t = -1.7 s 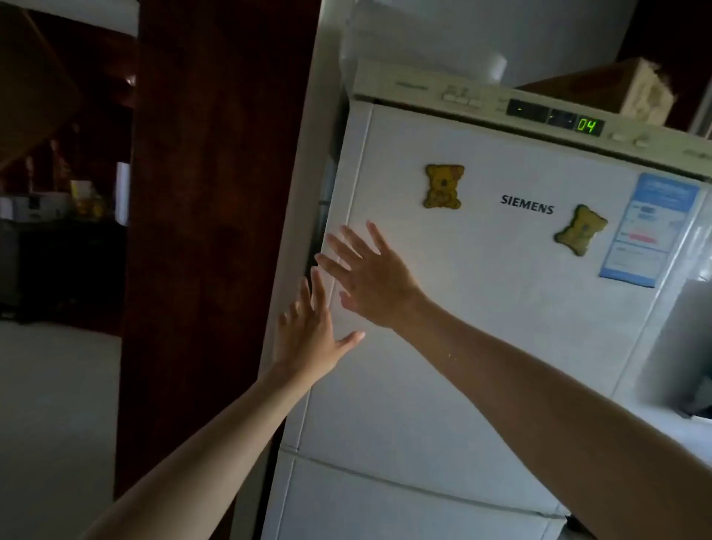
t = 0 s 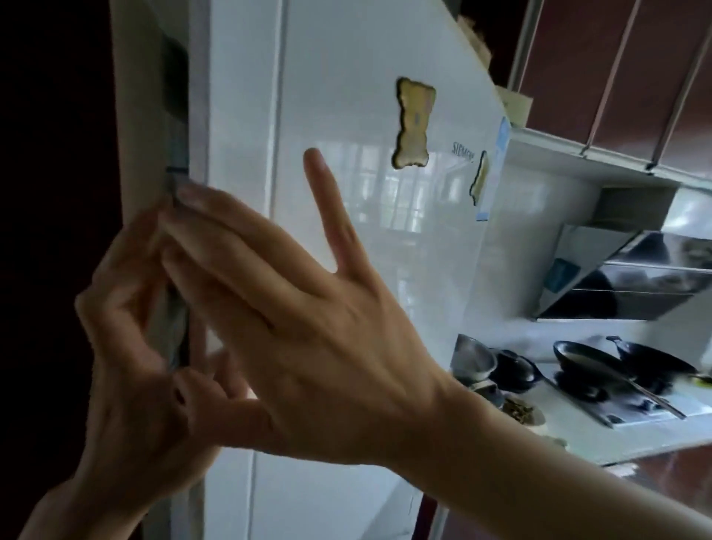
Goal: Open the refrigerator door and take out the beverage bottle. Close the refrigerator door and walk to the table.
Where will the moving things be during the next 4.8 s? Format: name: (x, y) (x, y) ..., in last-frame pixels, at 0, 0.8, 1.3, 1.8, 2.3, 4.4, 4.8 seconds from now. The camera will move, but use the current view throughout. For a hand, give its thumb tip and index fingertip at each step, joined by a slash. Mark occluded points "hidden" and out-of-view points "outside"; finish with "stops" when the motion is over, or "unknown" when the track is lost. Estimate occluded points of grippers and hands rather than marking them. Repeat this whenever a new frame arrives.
white upper refrigerator door: hidden outside (674, 379) (674, 371) (657, 359) (480, 326) (358, 308)
small clear beverage bottle: hidden (562, 434) (562, 434) (474, 404) outside (557, 409) (401, 356)
white bottle cap: hidden (570, 386) (570, 386) (658, 381) outside (518, 346) (373, 316)

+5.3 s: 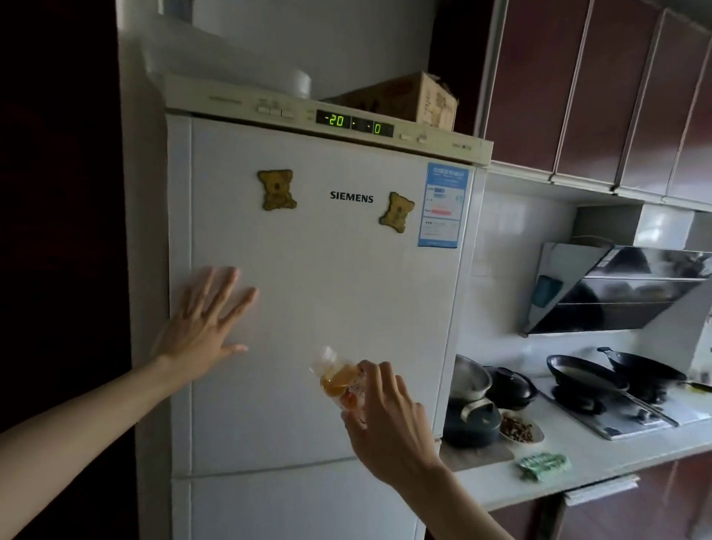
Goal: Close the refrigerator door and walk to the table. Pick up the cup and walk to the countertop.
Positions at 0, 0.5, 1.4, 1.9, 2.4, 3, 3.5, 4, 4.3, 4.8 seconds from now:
white upper refrigerator door: (323, 301) (423, 371) stops
small clear beverage bottle: (343, 383) (379, 389) outside outside outside outside outside outside outside outside
white bottle cap: (325, 359) (364, 358) outside outside outside outside outside outside outside outside
left hand: (244, 354)/(247, 292) (311, 386)/(292, 325) outside outside outside outside outside outside outside outside
right hand: (344, 406)/(357, 369) (375, 405)/(397, 370) outside outside outside unknown

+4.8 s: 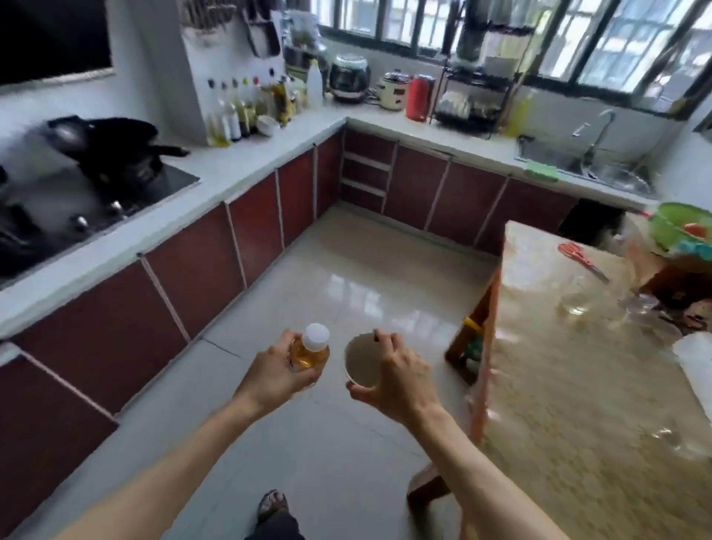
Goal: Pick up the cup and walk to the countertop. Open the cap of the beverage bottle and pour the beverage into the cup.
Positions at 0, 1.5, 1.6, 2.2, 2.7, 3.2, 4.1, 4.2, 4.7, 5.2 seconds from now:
small clear beverage bottle: (308, 354) hidden hidden outside outside outside outside outside outside outside
white bottle cap: (316, 335) hidden hidden outside outside outside outside hidden hidden hidden
white cup with handle: (366, 360) outside outside outside outside stops
right hand: (344, 385)/(375, 330) outside outside outside outside outside unknown

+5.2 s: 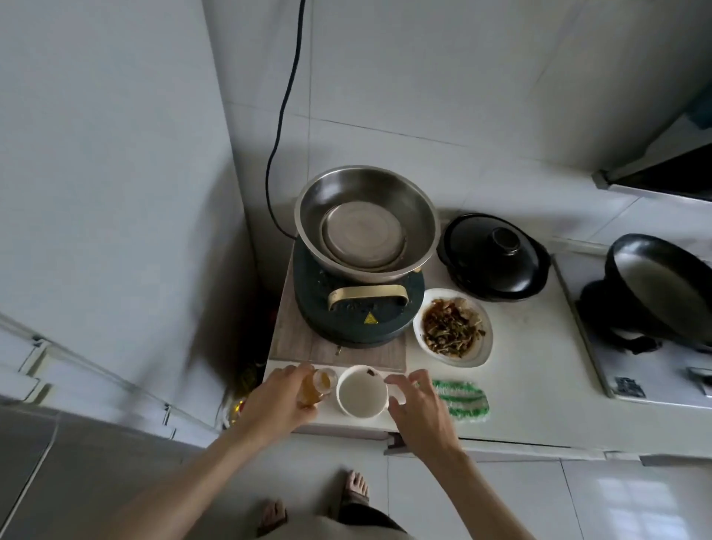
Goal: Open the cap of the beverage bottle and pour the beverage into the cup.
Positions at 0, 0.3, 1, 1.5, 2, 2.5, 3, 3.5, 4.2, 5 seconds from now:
small clear beverage bottle: (308, 390) (318, 389) (317, 391) (320, 388) (322, 387) (322, 386) (325, 385) (327, 384) (328, 383) (320, 386)
left hand: (317, 408)/(316, 376) (326, 412)/(326, 370) (320, 418)/(323, 377) (318, 417)/(324, 375) (320, 409)/(328, 366) (320, 406)/(328, 367) (318, 398)/(329, 359) (320, 397)/(330, 359) (319, 394)/(332, 354) (323, 408)/(326, 368)
right hand: (391, 397)/(387, 380) (397, 414)/(388, 394) (394, 418)/(388, 393) (393, 422)/(388, 395) (393, 425)/(387, 398) (392, 424)/(387, 397) (391, 426)/(387, 399) (390, 424)/(388, 397) (391, 426)/(388, 397) (392, 419)/(388, 395)

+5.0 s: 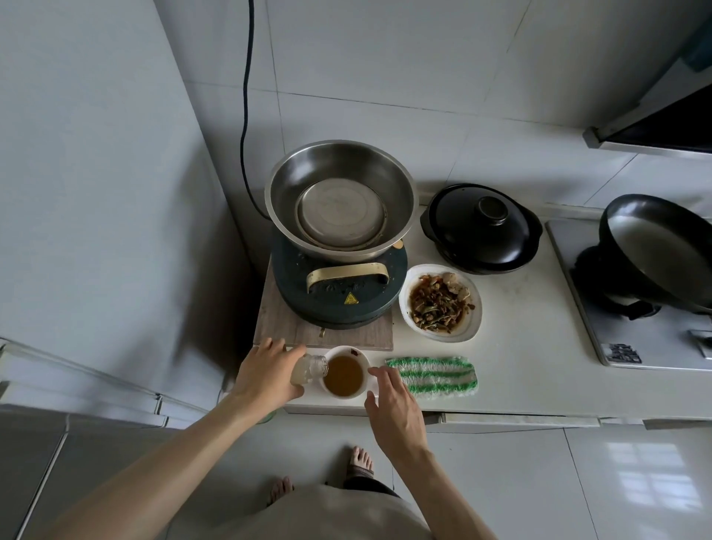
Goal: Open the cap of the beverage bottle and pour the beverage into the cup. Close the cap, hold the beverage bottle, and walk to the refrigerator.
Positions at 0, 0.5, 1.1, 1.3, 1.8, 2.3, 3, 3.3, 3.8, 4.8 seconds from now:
small clear beverage bottle: (300, 369) (301, 385) (288, 385) (291, 383) (293, 385) (298, 389) (284, 363) (286, 365) (243, 387) outside
white bottle cap: hidden (329, 368) (305, 372) (306, 373) (307, 372) (296, 363) (283, 352) (286, 354) (223, 366) outside
left hand: (304, 390)/(307, 350) (308, 408)/(307, 366) (296, 408)/(294, 363) (296, 408)/(295, 363) (300, 403)/(304, 361) (305, 403)/(301, 367) (303, 376)/(290, 349) (301, 380)/(290, 350) (258, 409)/(241, 364) outside
right hand: (374, 396)/(370, 373) (328, 380)/(321, 350) (293, 373)/(302, 364) (304, 357)/(320, 371) (292, 376)/(312, 355) (297, 362)/(328, 382) (371, 403)/(385, 401) (367, 404)/(378, 398) (242, 415)/(260, 363) outside

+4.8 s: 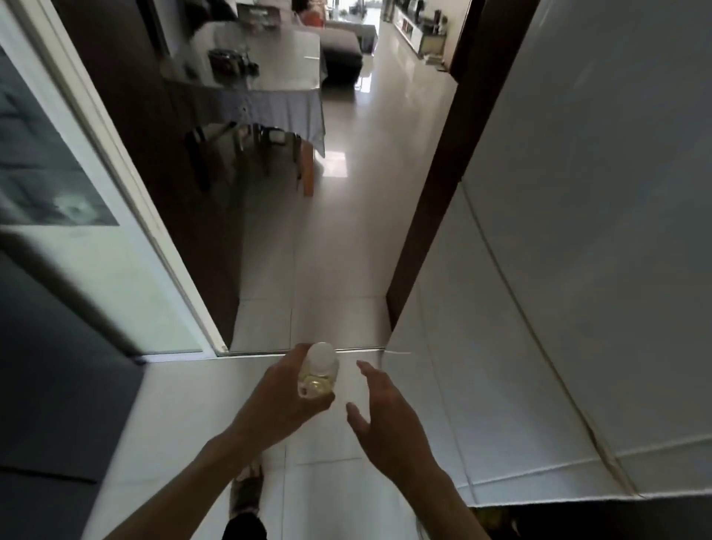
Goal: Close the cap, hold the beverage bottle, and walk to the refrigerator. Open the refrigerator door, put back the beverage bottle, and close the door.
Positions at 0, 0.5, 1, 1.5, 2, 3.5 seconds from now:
white upper refrigerator door: (612, 234) (612, 234) (612, 234) outside outside outside
small clear beverage bottle: (317, 376) (285, 188) outside outside outside outside
white bottle cap: (322, 357) (292, 175) outside outside outside outside
left hand: (339, 402)/(327, 357) (295, 205)/(297, 172) (430, 18)/outside outside outside outside
right hand: (344, 403)/(358, 360) (358, 184)/(373, 152) outside outside outside outside

